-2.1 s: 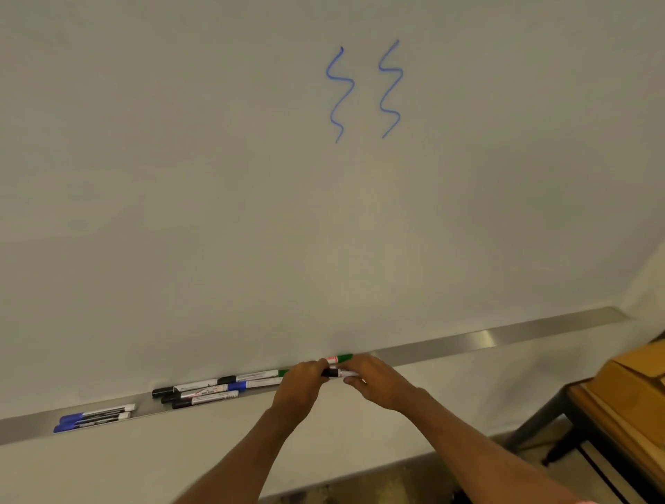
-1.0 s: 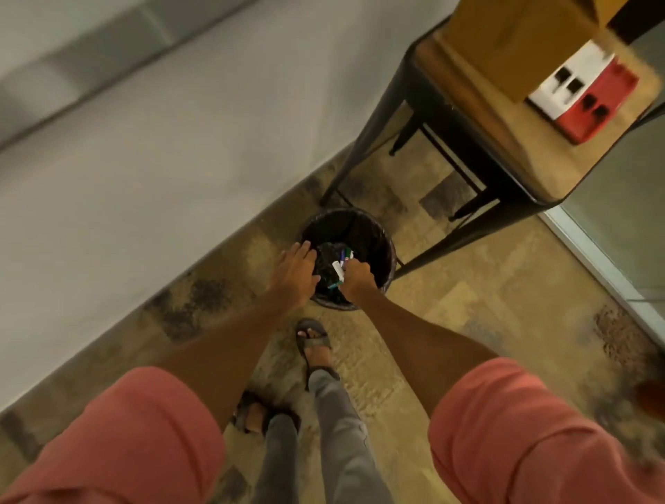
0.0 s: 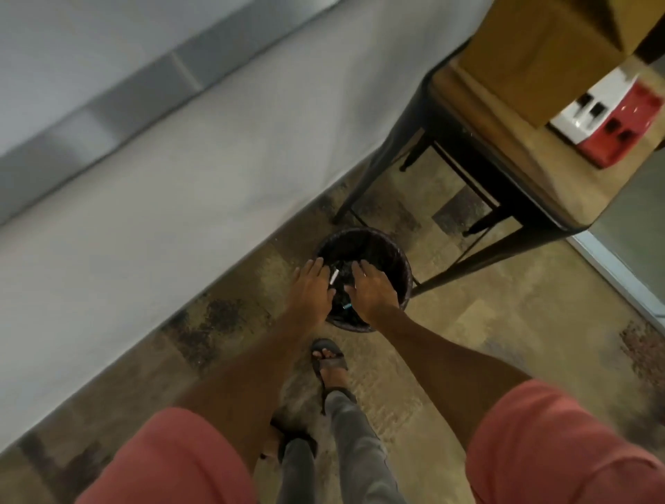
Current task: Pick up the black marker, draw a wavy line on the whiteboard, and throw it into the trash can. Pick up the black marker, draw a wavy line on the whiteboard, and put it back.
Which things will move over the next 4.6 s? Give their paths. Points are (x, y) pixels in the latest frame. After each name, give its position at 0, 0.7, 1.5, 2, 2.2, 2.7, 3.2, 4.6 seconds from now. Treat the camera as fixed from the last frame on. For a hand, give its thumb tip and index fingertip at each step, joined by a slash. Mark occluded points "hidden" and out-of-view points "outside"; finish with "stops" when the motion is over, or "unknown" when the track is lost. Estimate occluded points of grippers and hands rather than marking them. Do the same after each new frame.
left hand: (333, 283)/(326, 257) (108, 275)/(70, 212) outside outside outside outside outside unknown
right hand: (347, 282)/(356, 257) (60, 315)/(120, 194) outside outside outside outside outside unknown

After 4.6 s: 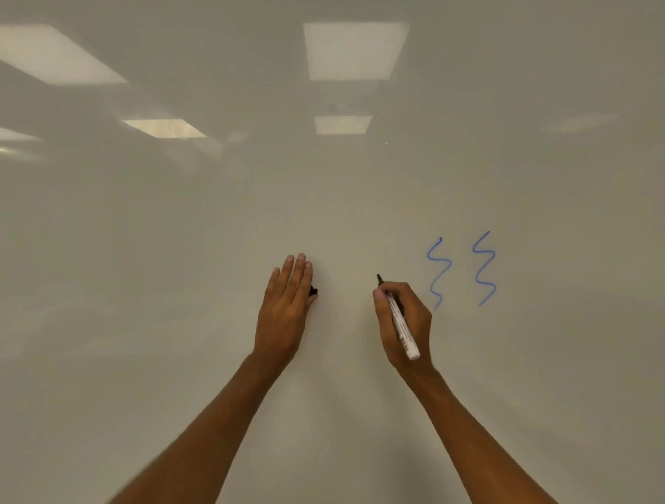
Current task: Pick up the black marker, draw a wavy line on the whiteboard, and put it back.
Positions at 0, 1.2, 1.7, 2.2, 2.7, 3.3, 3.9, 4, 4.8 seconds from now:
black-capped white marker: (400, 322) (387, 355) (397, 415) outside outside outside outside outside outside
left hand: (313, 292)/(305, 265) (312, 283)/(304, 256) (372, 441)/(371, 409) outside outside outside outside outside outside
right hand: (374, 292)/(379, 290) (369, 331)/(378, 327) (394, 426)/(383, 410) outside outside outside outside outside outside

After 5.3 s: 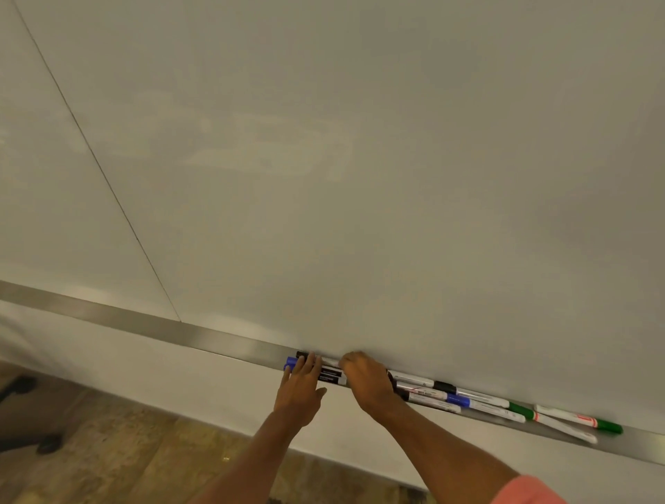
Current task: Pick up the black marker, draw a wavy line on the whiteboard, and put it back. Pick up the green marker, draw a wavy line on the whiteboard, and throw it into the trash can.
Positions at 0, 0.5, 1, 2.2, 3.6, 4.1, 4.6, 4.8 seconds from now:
green-capped white marker: (554, 424) (554, 424) (554, 424) (554, 424) (612, 413) (640, 311) outside outside
left hand: (324, 381)/(317, 349) (371, 412)/(363, 379) (449, 413)/(441, 380) (618, 454)/(601, 413) (613, 424)/(611, 403) (628, 323)/(613, 291) outside outside
right hand: (354, 378)/(343, 366) (385, 407)/(384, 384) (470, 427)/(460, 397) outside (638, 431)/(617, 402) outside outside outside

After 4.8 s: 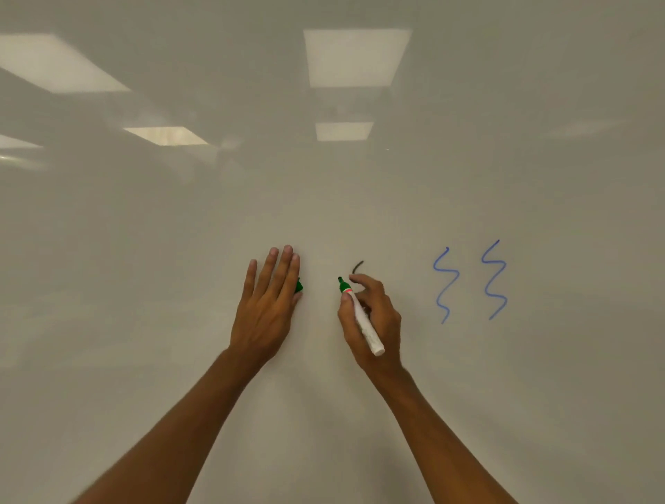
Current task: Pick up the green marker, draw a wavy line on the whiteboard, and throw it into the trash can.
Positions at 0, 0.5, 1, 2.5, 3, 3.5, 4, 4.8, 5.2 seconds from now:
green-capped white marker: (362, 318) (365, 334) (365, 378) outside outside outside outside outside hidden
left hand: (296, 289)/(289, 256) (292, 290)/(288, 257) (293, 290)/(288, 260) outside outside outside outside outside outside
right hand: (343, 294)/(349, 281) (347, 311)/(353, 316) (351, 357)/(356, 359) outside outside outside outside outside outside

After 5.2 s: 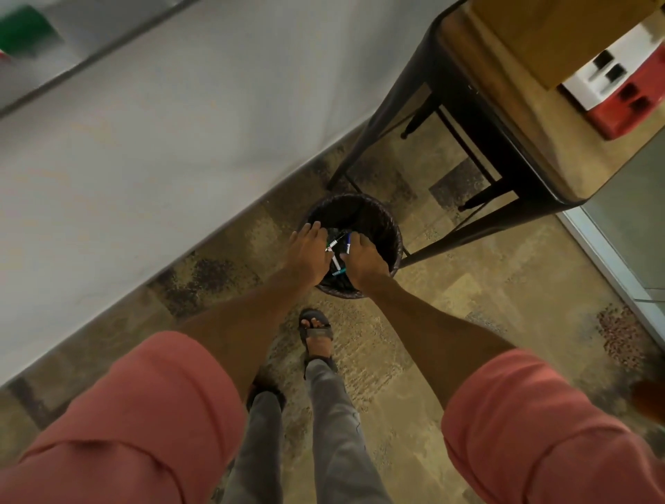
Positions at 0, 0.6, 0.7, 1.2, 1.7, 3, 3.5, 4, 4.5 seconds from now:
green-capped white marker: (5, 44) (5, 44) (5, 44) (5, 44) (5, 44) outside outside outside hidden
left hand: (330, 247)/(321, 221) (251, 216)/(238, 175) (204, 209)/(191, 163) outside outside outside unknown
right hand: (342, 253)/(354, 232) (262, 214)/(274, 169) (231, 203)/(231, 150) (23, 190)/outside outside unknown

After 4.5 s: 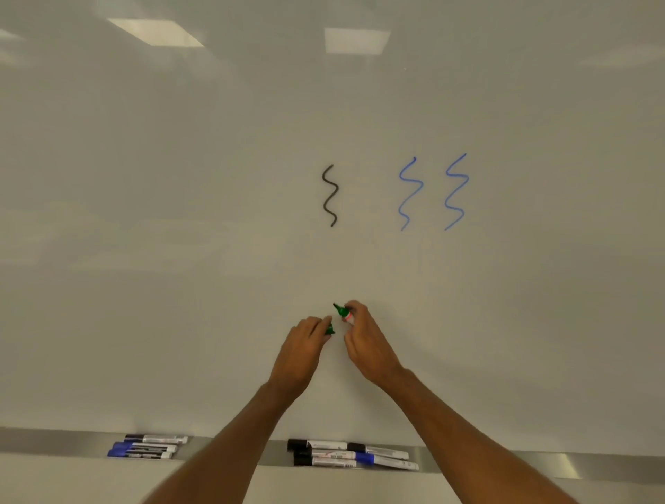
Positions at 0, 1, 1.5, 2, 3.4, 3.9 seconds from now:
green-capped white marker: (350, 321) (317, 204) (321, 228) (318, 279) (409, 406) (451, 421)
left hand: (328, 343)/(328, 321) (271, 196)/(274, 171) (268, 195)/(273, 173) (271, 195)/(273, 174) (388, 416)/(394, 397) (431, 422)/(436, 413)
right hand: (350, 327)/(344, 307) (300, 186)/(310, 182) (308, 209)/(314, 216) (306, 257)/(311, 260) (407, 408)/(402, 393) (452, 421)/(445, 408)

